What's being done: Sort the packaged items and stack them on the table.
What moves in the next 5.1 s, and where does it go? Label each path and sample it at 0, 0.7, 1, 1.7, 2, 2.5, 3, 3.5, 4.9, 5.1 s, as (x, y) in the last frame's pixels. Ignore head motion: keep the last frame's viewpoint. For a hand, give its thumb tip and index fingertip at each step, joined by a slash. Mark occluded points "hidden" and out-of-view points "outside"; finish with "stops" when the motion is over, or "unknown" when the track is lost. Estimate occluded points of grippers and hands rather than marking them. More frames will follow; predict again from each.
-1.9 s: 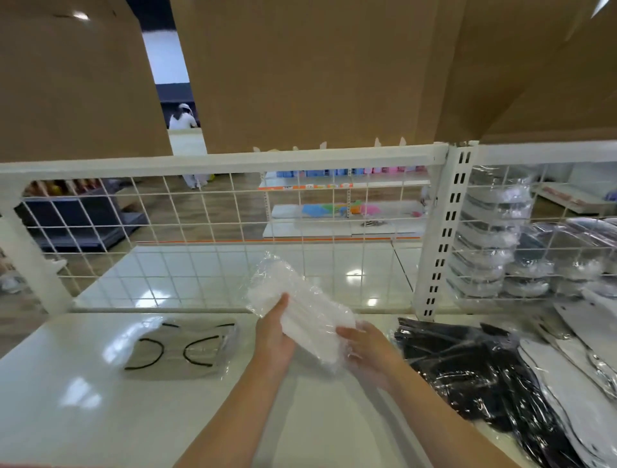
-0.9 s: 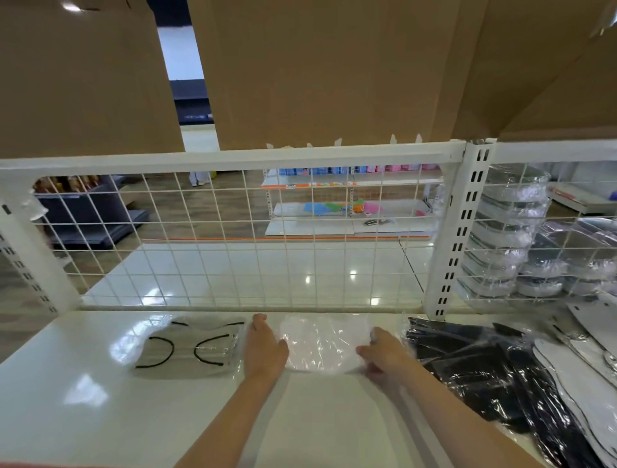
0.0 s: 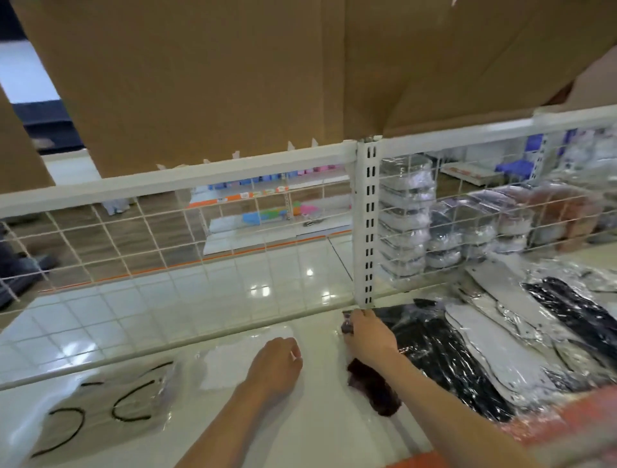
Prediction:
bunch of black packaged masks: (410, 352) (411, 362) (413, 366) (396, 359) (387, 365) (379, 356) (399, 343) (391, 371) (349, 366) (349, 365)
left hand: (293, 353)/(297, 356) (403, 347)/(401, 344) (407, 325)/(419, 334) (377, 344)/(384, 342) (378, 334)/(386, 336) (379, 340)/(379, 339) (359, 325)/(386, 330) (404, 377)/(414, 362) (357, 374)/(354, 356) (353, 370)/(351, 354)
right hand: (345, 329)/(350, 314) (450, 333)/(448, 328) (412, 327)/(400, 329) (431, 322)/(430, 325) (393, 341)/(383, 341) (404, 350)/(419, 347) (430, 322)/(429, 324) (406, 346)/(410, 294) (421, 365)/(416, 327) (429, 347)/(417, 329)

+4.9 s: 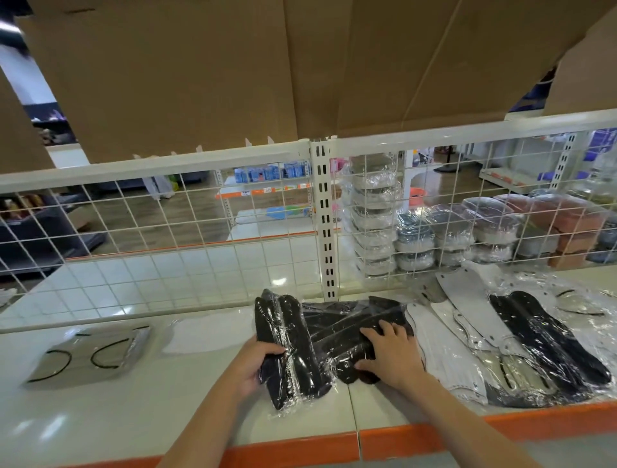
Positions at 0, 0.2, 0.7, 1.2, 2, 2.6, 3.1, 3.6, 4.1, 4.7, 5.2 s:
bunch of black packaged masks: (289, 349) (289, 348) (277, 347) (294, 355) (243, 347) (189, 341) (189, 362) (72, 353) (7, 382) outside outside
left hand: (285, 354)/(287, 338) (282, 350)/(285, 336) (272, 349)/(273, 341) (280, 319)/(298, 340) (245, 331)/(229, 314) (138, 347)/(113, 335) (156, 380)/(133, 351) (23, 371)/(10, 349) outside outside (58, 360)/(60, 370)
right hand: (355, 357)/(362, 322) (364, 341)/(360, 324) (343, 379)/(339, 345) (322, 368)/(300, 368) (245, 358)/(248, 346) (224, 345)/(221, 339) (220, 359)/(214, 345) (100, 349)/(98, 340) (21, 388)/(17, 377) outside (76, 325)/(89, 317)

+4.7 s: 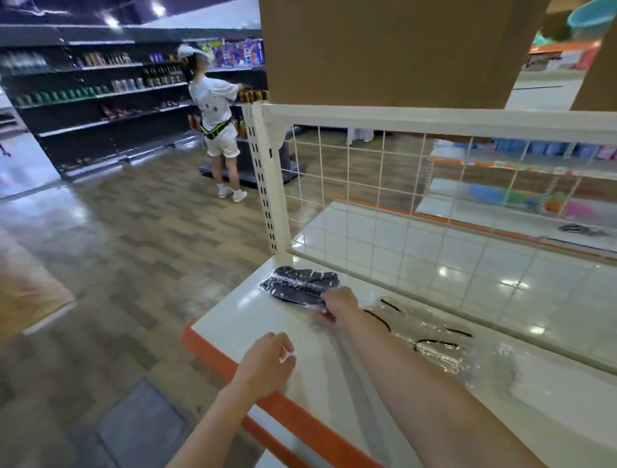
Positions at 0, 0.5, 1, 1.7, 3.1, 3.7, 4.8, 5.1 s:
left hand: (293, 349)/(293, 344) (411, 348)/(408, 359) outside outside outside outside outside outside
right hand: (327, 301)/(326, 299) (429, 313)/(430, 304) outside outside outside outside outside outside

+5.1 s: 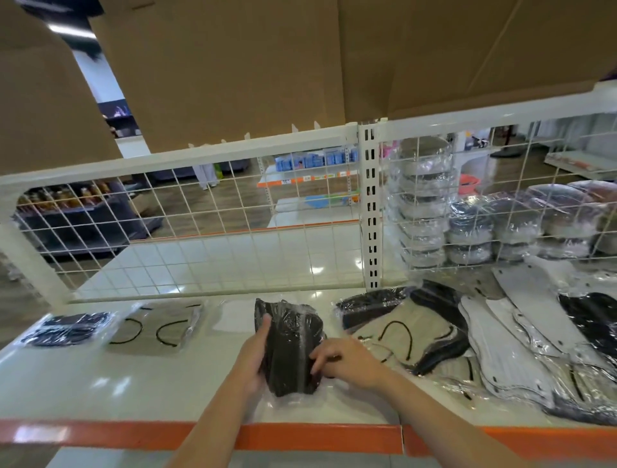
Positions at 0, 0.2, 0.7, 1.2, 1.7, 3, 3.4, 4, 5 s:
bunch of black packaged masks: (289, 347) (299, 346) (308, 322) (273, 310) (285, 353) (71, 353) (44, 343) (51, 345) (51, 345)
left hand: (279, 319)/(290, 333) (295, 341)/(291, 334) (312, 318)/(305, 308) (279, 303)/(276, 296) (239, 340)/(229, 330) (50, 378)/(47, 378) (33, 376)/(36, 373) (123, 364)/(132, 360) (316, 347)/(319, 352)
right hand: (323, 364)/(311, 372) (332, 342)/(325, 328) (321, 318)/(318, 320) (310, 341)/(318, 329) (329, 341)/(330, 315) (85, 341)/(99, 325) (57, 327)/(86, 327) (148, 327)/(158, 309) (360, 328)/(359, 323)

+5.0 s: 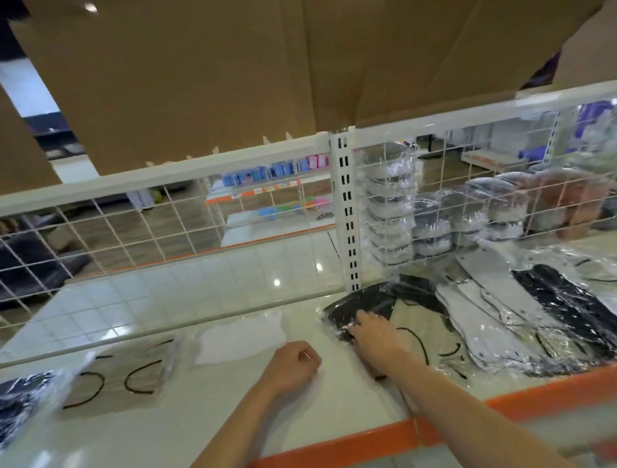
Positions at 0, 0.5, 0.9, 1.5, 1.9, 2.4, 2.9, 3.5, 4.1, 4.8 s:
bunch of black packaged masks: (359, 309) (296, 363) (291, 369) (297, 356) (309, 345) (280, 337) (305, 339) (258, 338) (277, 365) (222, 365)
left hand: (316, 359)/(320, 365) (304, 373)/(302, 364) (289, 366)/(295, 360) (304, 367)/(299, 356) (310, 365)/(311, 346) (283, 364)/(284, 345) (310, 326)/(318, 328) (264, 326)/(256, 321) (254, 388)/(225, 365) (175, 383)/(156, 360)
right hand: (354, 332)/(351, 326) (338, 337)/(335, 318) (340, 326)/(337, 326) (334, 354)/(329, 344) (338, 332)/(336, 329) (368, 299)/(370, 298) (325, 335)/(327, 330) (308, 358)/(308, 351) (326, 361)/(316, 350) (249, 347)/(248, 346)

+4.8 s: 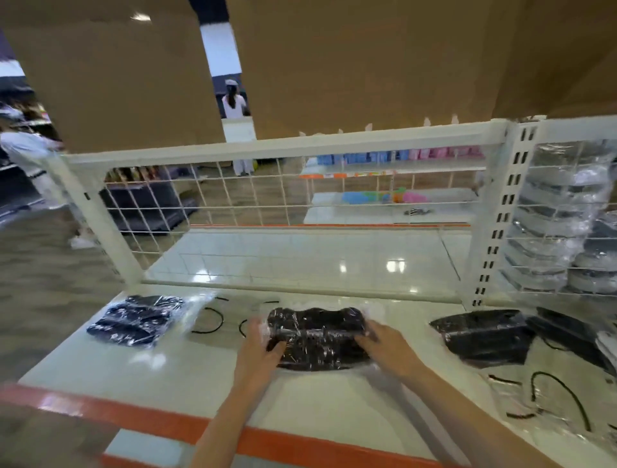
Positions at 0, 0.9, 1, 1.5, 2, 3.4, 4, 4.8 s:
bunch of black packaged masks: (318, 339) (118, 341) stops
bunch of black packaged masks: (484, 336) (484, 336) (484, 336) (484, 336) (486, 329) (413, 365) (404, 368) (383, 321)
left hand: (287, 344)/(273, 318) (111, 378)/(114, 383) (118, 377)/(122, 380) (251, 349)/(251, 357) (356, 368)/(358, 379) (408, 375)/(412, 360) (404, 356)/(399, 352) (401, 325)/(389, 309)
right hand: (359, 334)/(356, 331) (133, 331)/(137, 341) (142, 336)/(145, 340) (274, 329)/(275, 328) (442, 343)/(460, 326) (464, 364)/(474, 337) (435, 387)/(411, 375) (426, 358)/(424, 343)

